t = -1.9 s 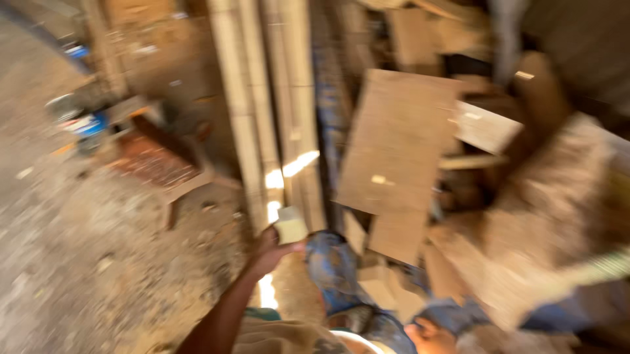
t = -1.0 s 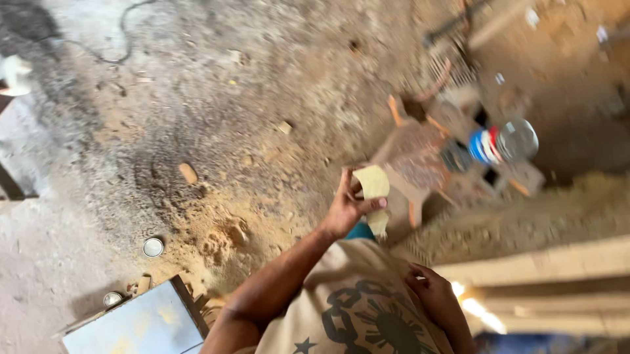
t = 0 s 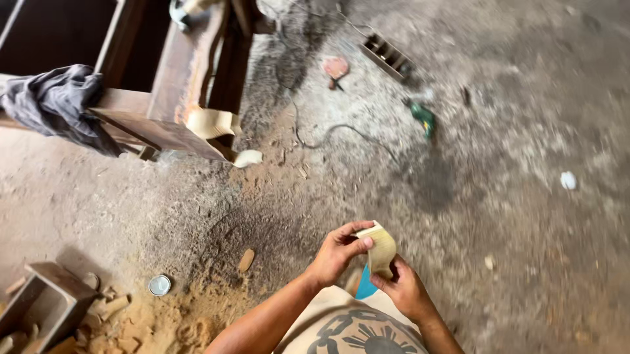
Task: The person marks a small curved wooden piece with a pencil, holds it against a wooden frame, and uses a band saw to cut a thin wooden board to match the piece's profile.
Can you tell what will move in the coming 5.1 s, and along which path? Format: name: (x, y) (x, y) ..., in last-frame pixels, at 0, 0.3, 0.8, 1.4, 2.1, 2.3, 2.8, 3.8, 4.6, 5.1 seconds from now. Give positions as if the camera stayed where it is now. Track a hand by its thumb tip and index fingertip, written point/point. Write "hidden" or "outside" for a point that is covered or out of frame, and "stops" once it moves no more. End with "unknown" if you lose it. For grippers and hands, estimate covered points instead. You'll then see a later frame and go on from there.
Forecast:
curved pale wooden leg piece: (381, 248) (381, 132) outside outside outside outside outside outside outside outside
left hand: (372, 242)/(375, 225) (377, 128)/(367, 118) outside/(317, 4) outside outside outside outside (325, 118)/(327, 126) (300, 154)/(302, 162) (306, 158)/(308, 167)
right hand: (373, 275)/(376, 255) (384, 157)/(380, 150) (343, 9)/(334, 1) outside outside outside outside outside outside outside

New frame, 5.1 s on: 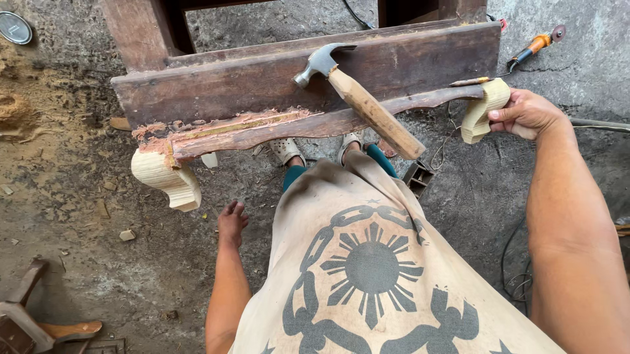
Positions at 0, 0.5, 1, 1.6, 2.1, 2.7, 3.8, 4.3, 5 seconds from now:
curved pale wooden leg piece: (485, 106) (493, 103) (492, 108) (484, 105) (480, 103) (480, 105) (470, 109) stops
left hand: (241, 201)/(237, 198) (237, 196)/(235, 192) (237, 197)/(233, 194) (241, 195)/(237, 191) (241, 193)/(238, 189) (330, 170)/(323, 160) (474, 110)/(450, 102) (476, 107)/(450, 97) (479, 104)/(456, 100)
right hand: (490, 113)/(482, 99) (491, 109)/(481, 97) (489, 112)/(478, 98) (488, 112)/(480, 98) (483, 110)/(474, 99) (480, 119)/(472, 99) (478, 125)/(474, 80) (480, 126)/(474, 84) (490, 123)/(474, 85)

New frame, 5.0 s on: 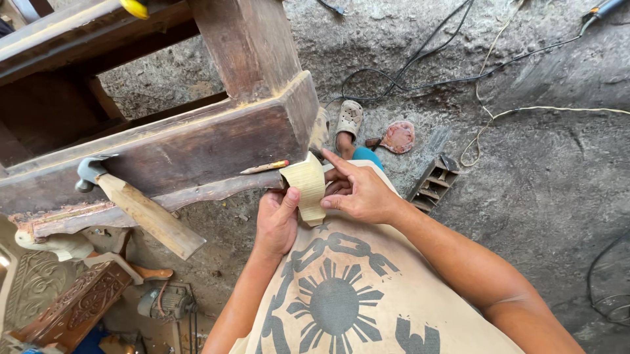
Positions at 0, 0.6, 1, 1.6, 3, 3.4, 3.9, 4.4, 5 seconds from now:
curved pale wooden leg piece: (307, 186) (314, 184) (315, 183) (315, 181) (319, 181) stops
left hand: (293, 191)/(298, 170) (301, 188)/(311, 176) (302, 187)/(303, 171) (307, 188)/(314, 178) (305, 188)/(316, 171) (270, 177)/(293, 166) (273, 185)/(299, 171) (272, 179)/(299, 167) (271, 179)/(297, 166)
right hand: (325, 205)/(322, 150) (330, 202)/(320, 148) (323, 196)/(322, 149) (316, 190)/(320, 150) (321, 181)/(322, 149) (322, 178)/(322, 149) (321, 177)/(322, 150) (320, 177)/(321, 149) (316, 179)/(318, 150)

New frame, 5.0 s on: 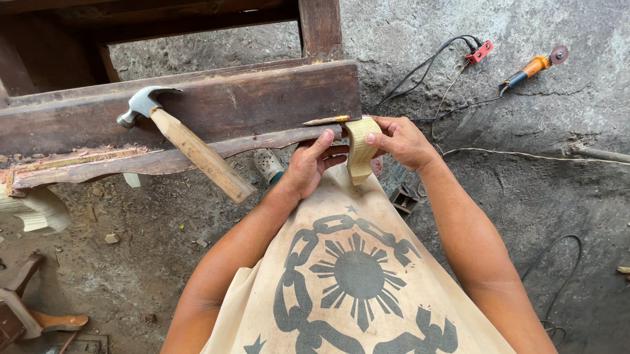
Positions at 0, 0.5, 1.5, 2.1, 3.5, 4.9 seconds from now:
left hand: (327, 132)/(342, 129) (328, 132)/(344, 132) (328, 131)/(344, 132) (339, 133)/(354, 129) (345, 144)/(329, 136) (336, 145)/(331, 139)
right hand: (367, 135)/(359, 120) (367, 135)/(358, 121) (368, 135)/(358, 120) (368, 137)/(360, 118) (377, 164)/(364, 119) (376, 163)/(367, 126)

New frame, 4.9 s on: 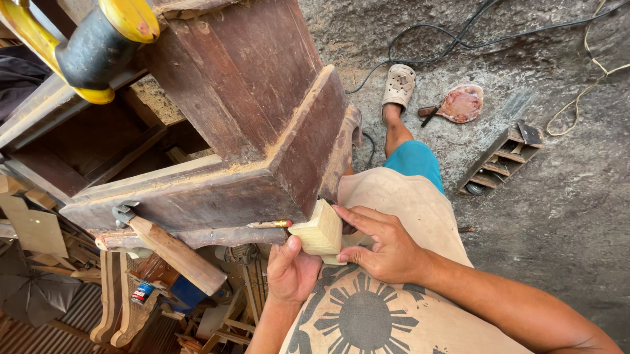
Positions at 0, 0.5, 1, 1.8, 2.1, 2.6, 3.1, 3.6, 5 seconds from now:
left hand: (291, 237)/(299, 211) (290, 230)/(292, 212) (289, 229)/(298, 207) (291, 229)/(298, 208) (295, 227)/(303, 208) (311, 248)/(320, 214) (311, 254)/(324, 225) (257, 247)/(246, 232) (291, 248)/(274, 228)
right hand: (339, 259)/(334, 204) (339, 261)/(335, 206) (338, 264)/(333, 205) (333, 267)/(333, 206) (328, 260)/(331, 206) (324, 256)/(331, 206) (324, 250)/(335, 204) (321, 256)/(331, 207) (328, 255)/(342, 203)

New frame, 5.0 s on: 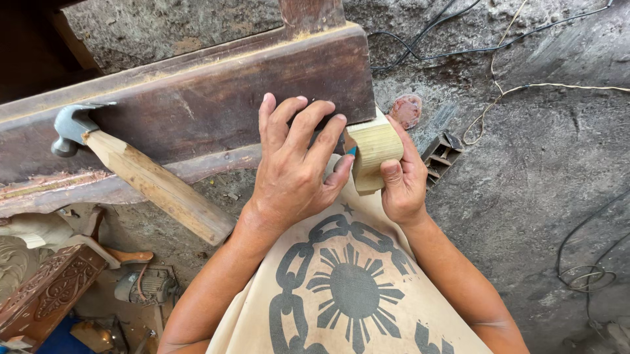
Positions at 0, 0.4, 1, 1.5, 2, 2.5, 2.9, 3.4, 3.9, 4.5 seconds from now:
curved pale wooden leg piece: (374, 149) (371, 147) (371, 147) (371, 147) (371, 148) (371, 149) (373, 149) (364, 139) stops
left hand: (346, 160)/(341, 121) (343, 156)/(341, 120) (348, 157)/(342, 120) (347, 155)/(342, 119) (346, 156)/(341, 120) (346, 154)/(342, 119) (348, 155)/(344, 119) (348, 150)/(342, 117) (355, 149)/(342, 116) (346, 149)/(340, 116)
right hand: (391, 164)/(388, 120) (384, 169)/(387, 119) (385, 169)/(386, 120) (385, 167)/(386, 119) (386, 167)/(384, 119) (387, 165)/(384, 119) (389, 167)/(385, 118) (379, 169)/(382, 116) stops

